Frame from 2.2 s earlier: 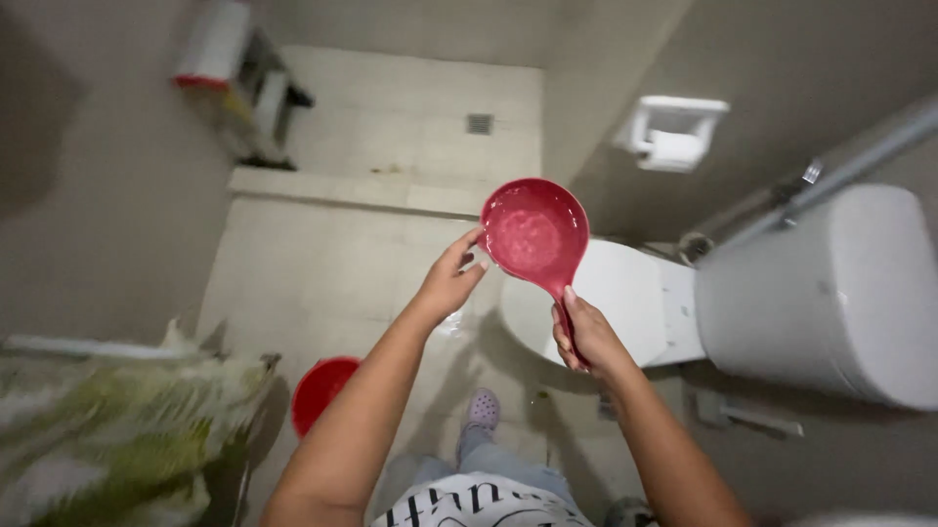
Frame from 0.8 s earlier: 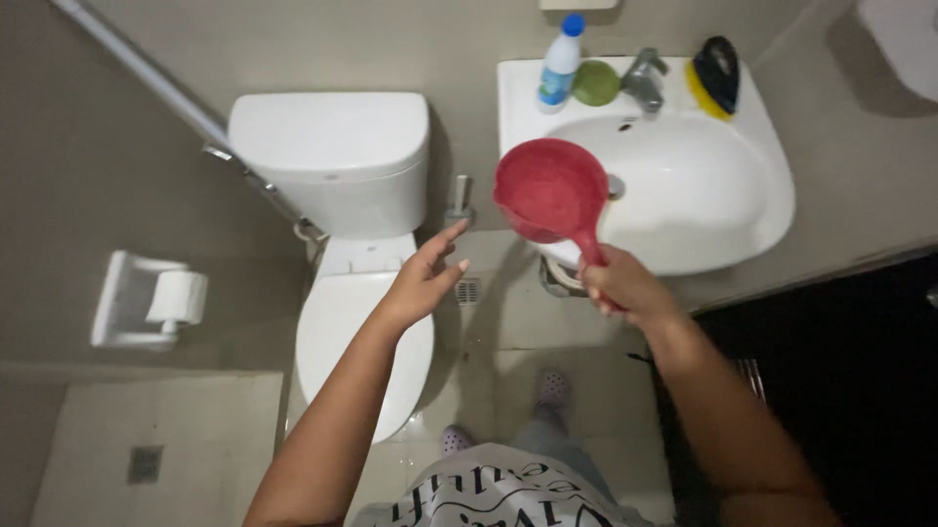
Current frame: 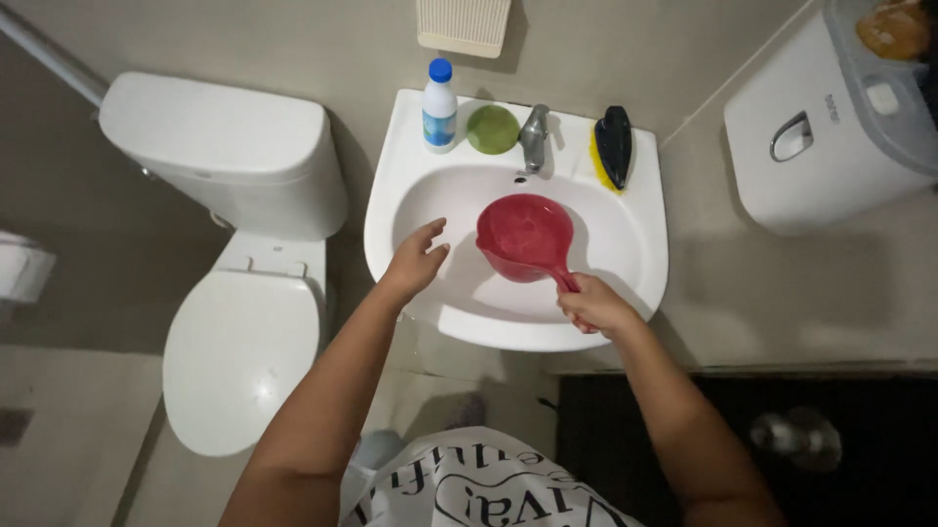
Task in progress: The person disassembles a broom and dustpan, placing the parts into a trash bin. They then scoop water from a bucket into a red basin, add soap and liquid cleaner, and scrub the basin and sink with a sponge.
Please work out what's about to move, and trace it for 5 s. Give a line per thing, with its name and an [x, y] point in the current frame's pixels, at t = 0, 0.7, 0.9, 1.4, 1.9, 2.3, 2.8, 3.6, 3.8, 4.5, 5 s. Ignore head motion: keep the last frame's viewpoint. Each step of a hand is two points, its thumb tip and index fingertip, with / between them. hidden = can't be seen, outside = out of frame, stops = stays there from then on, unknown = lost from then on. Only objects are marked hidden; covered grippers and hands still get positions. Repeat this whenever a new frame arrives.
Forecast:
red plastic water dipper: [526, 239] [523, 241] [540, 235] [538, 234] [484, 203] [481, 201] [486, 189] [475, 168] stops
round green sponge: [492, 129] [492, 129] [492, 129] [492, 129] [492, 129] [492, 129] [463, 107] [483, 136] [468, 186] [499, 233] [440, 151]
left hand: [446, 247]/[441, 221] [469, 253]/[471, 251] [475, 238]/[473, 237] [444, 207]/[438, 209] [438, 220]/[438, 203] [439, 198]/[446, 177] [460, 180]/[478, 161] [480, 210]/[487, 167] [466, 245]/[480, 219] [419, 178]/[422, 160] [403, 43]/[402, 9]
right hand: [559, 300]/[560, 297] [572, 311]/[572, 308] [586, 308]/[586, 307] [585, 305]/[585, 304] [527, 282]/[526, 278] [527, 286]/[529, 283] [528, 271]/[546, 257] [500, 171]/[478, 183] [480, 203]/[484, 197] [485, 262]/[491, 238] [446, 30]/outside

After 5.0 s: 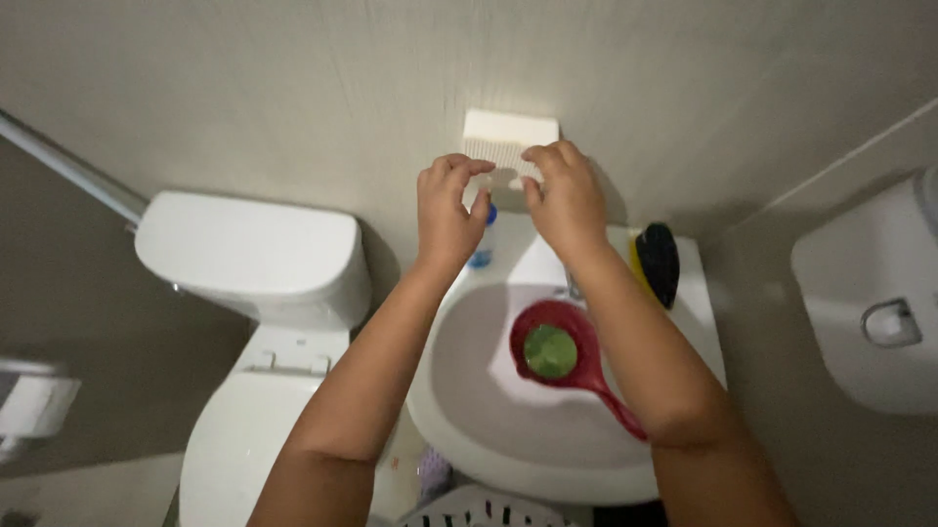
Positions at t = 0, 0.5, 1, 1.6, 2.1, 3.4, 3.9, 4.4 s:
round green sponge: [550, 351] [550, 351] [550, 351] [550, 351] [550, 351] [550, 351] [550, 351] [582, 311]
cream ribbed soap holder lid: [506, 161] [501, 168] [506, 175] [496, 188] [497, 187] [523, 144] stops
pink soap bar: hidden hidden [504, 171] [496, 180] hidden [560, 255] [564, 319] hidden
left hand: [484, 195]/[487, 169] [488, 192]/[490, 147] [482, 195]/[475, 178] [476, 204]/[476, 193] [480, 207]/[479, 197] [520, 259]/[521, 249] [520, 315]/[518, 311] [525, 342]/[534, 330]
right hand: [528, 183]/[528, 158] [509, 170]/[518, 153] [521, 194]/[525, 176] [497, 181]/[482, 176] [506, 181]/[500, 171] [557, 248]/[552, 221] [554, 337]/[549, 320] [542, 313]/[543, 308]

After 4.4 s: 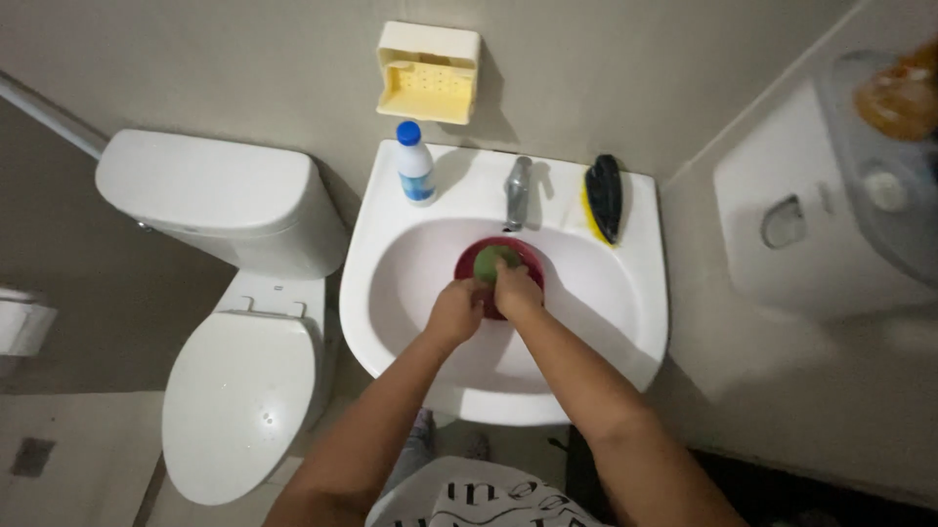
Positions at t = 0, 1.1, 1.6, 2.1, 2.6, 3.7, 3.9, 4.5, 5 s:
round green sponge: [495, 265] [488, 247] [482, 252] [483, 254] [483, 243] [503, 255] [502, 253] [499, 246] [505, 243]
pink soap bar: hidden [514, 251] [500, 269] [511, 256] [515, 256] [542, 261] [508, 267] [517, 275] [520, 262]
left hand: [477, 301]/[488, 289] [495, 257]/[518, 260] [483, 258]/[512, 268] [491, 262]/[513, 271] [483, 258]/[513, 268] [503, 264]/[517, 260] [494, 256]/[511, 268] [500, 257]/[518, 262] [509, 256]/[539, 274]
right hand: [502, 271]/[505, 266] [503, 250]/[506, 242] [496, 264]/[500, 256] [503, 259]/[503, 246] [508, 253]/[511, 252] [524, 266]/[539, 248] [505, 270]/[507, 258] [513, 278]/[515, 259] [518, 265]/[516, 251]

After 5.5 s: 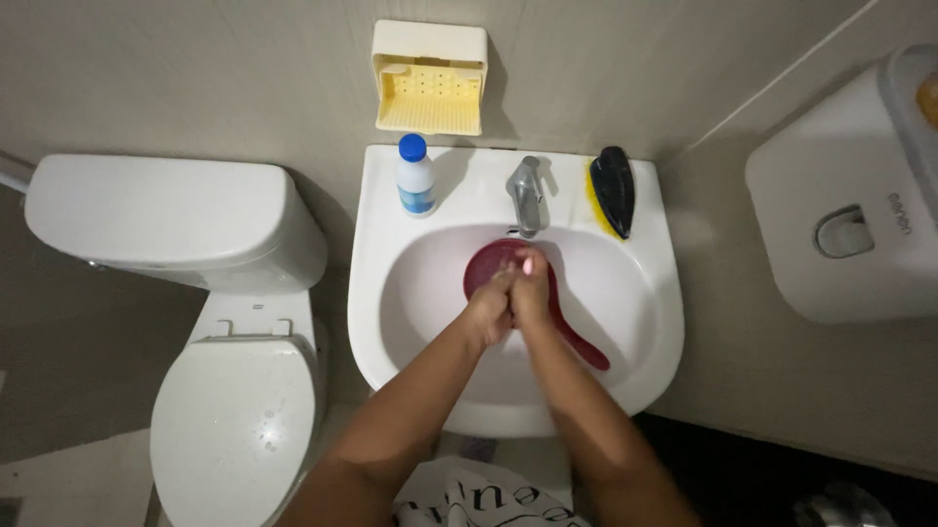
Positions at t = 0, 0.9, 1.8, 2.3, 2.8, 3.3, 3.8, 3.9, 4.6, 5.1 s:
round green sponge: [506, 272] hidden [522, 267] [512, 275] [480, 283] [483, 290] [485, 296] [484, 296] hidden hidden
pink soap bar: [528, 266] [529, 272] [542, 266] [527, 304] [504, 267] [485, 277] [497, 257] [486, 265] [493, 260] [518, 268]
left hand: [512, 269]/[515, 261] [520, 271]/[534, 269] [511, 255]/[531, 250] [492, 257]/[496, 264] [479, 282]/[501, 274] [465, 285]/[491, 281] [467, 291]/[485, 288] [468, 273]/[482, 272] [483, 265]/[502, 258] [474, 257]/[498, 257]
right hand: [513, 260]/[515, 257] [519, 274]/[517, 264] [529, 267]/[534, 249] [514, 279]/[512, 268] [489, 262]/[495, 260] [479, 273]/[483, 263] [493, 254]/[496, 252] [493, 257]/[495, 254] [483, 266]/[482, 252] [493, 264]/[505, 261]

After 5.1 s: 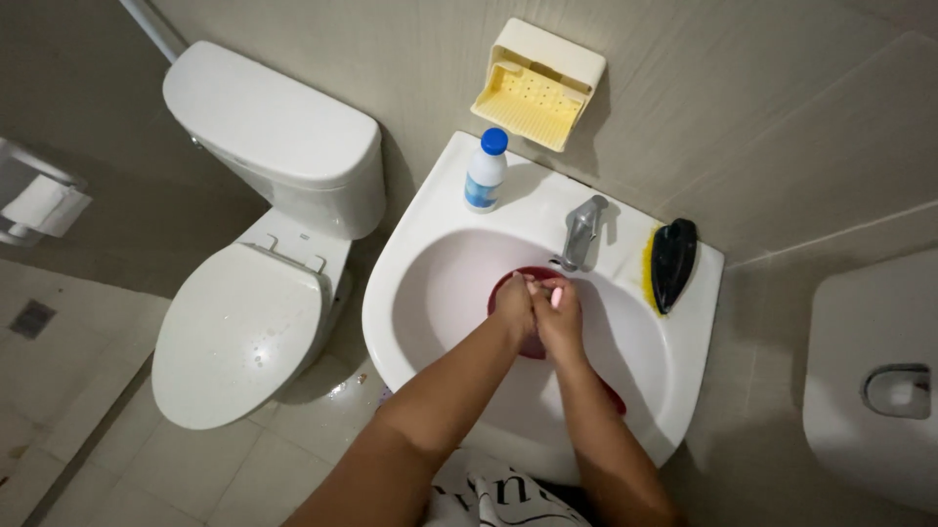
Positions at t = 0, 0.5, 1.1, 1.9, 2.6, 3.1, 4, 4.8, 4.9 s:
round green sponge: hidden [537, 303] [516, 292] [526, 289] [517, 275] [533, 286] [548, 285] [548, 294] [550, 294]
pink soap bar: [557, 297] [564, 300] [561, 291] [556, 278] [538, 267] [559, 268] hidden hidden hidden
left hand: [517, 271]/[540, 280] [534, 295]/[533, 301] [520, 287]/[516, 281] [520, 302]/[536, 300] [511, 286]/[529, 291] [515, 283]/[530, 283] [511, 275]/[517, 266] [505, 292]/[492, 280] [506, 284]/[498, 273]
right hand: [534, 285]/[546, 286] [548, 289]/[558, 287] [528, 285]/[528, 289] [539, 271]/[547, 260] [527, 268]/[539, 245] [554, 263]/[543, 258] [542, 280]/[552, 268] [538, 279]/[536, 269] [543, 276]/[548, 268]

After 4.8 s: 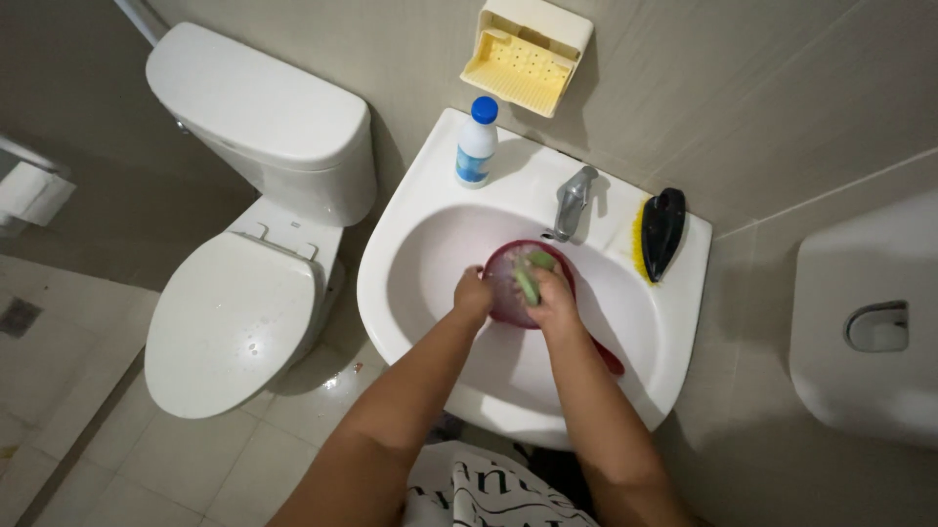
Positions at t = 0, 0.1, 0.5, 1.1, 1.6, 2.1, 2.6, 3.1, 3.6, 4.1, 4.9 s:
white cleaner bottle with blue label: [476, 148] [476, 148] [476, 148] [476, 148] [489, 146] [479, 189] [488, 237] [498, 274] [496, 276] [500, 284] [488, 269]
blue bottle cap: [484, 110] [484, 110] [484, 110] [484, 110] [513, 115] [521, 155] [531, 200] [549, 270] [549, 267] [554, 278] [578, 271]
left hand: [491, 277]/[478, 266] [491, 269]/[483, 259] [501, 270]/[492, 257] [497, 183]/[452, 136] [501, 204]/[487, 162] [476, 248]/[477, 204] [497, 275]/[488, 230] [482, 294]/[484, 253] [485, 295]/[483, 252] [486, 311]/[489, 265] [454, 288]/[467, 251]
right hand: [522, 262]/[520, 253] [527, 259]/[532, 251] [548, 236]/[544, 237] [531, 293]/[531, 277] [519, 234]/[537, 226] [514, 181]/[536, 215] [505, 207]/[529, 208] [513, 238]/[527, 216] [526, 265]/[525, 239] [529, 281]/[525, 238] [551, 276]/[558, 253]

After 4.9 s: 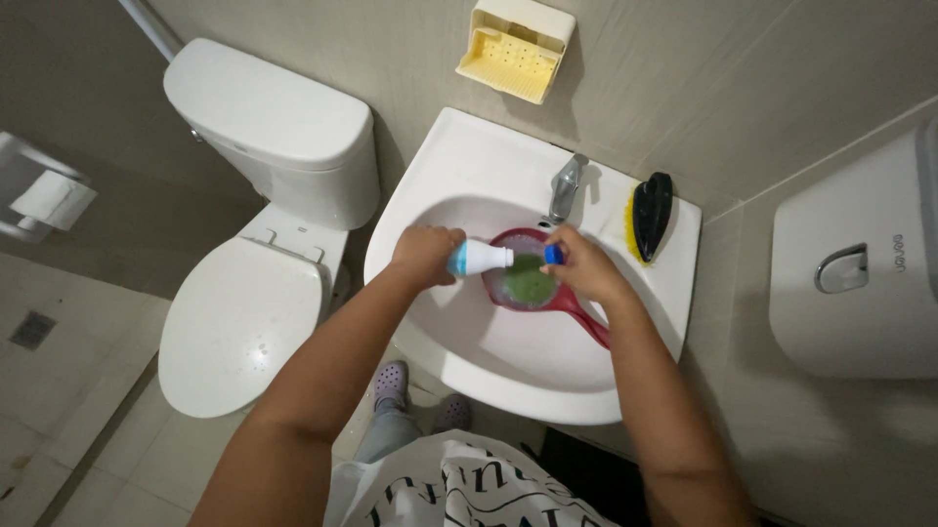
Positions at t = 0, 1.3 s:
white cleaner bottle with blue label: [469, 258] [500, 230]
blue bottle cap: [553, 255] [585, 266]
left hand: [447, 283]/[459, 247] [484, 231]/[488, 216]
right hand: [542, 269]/[548, 246] [569, 273]/[592, 263]

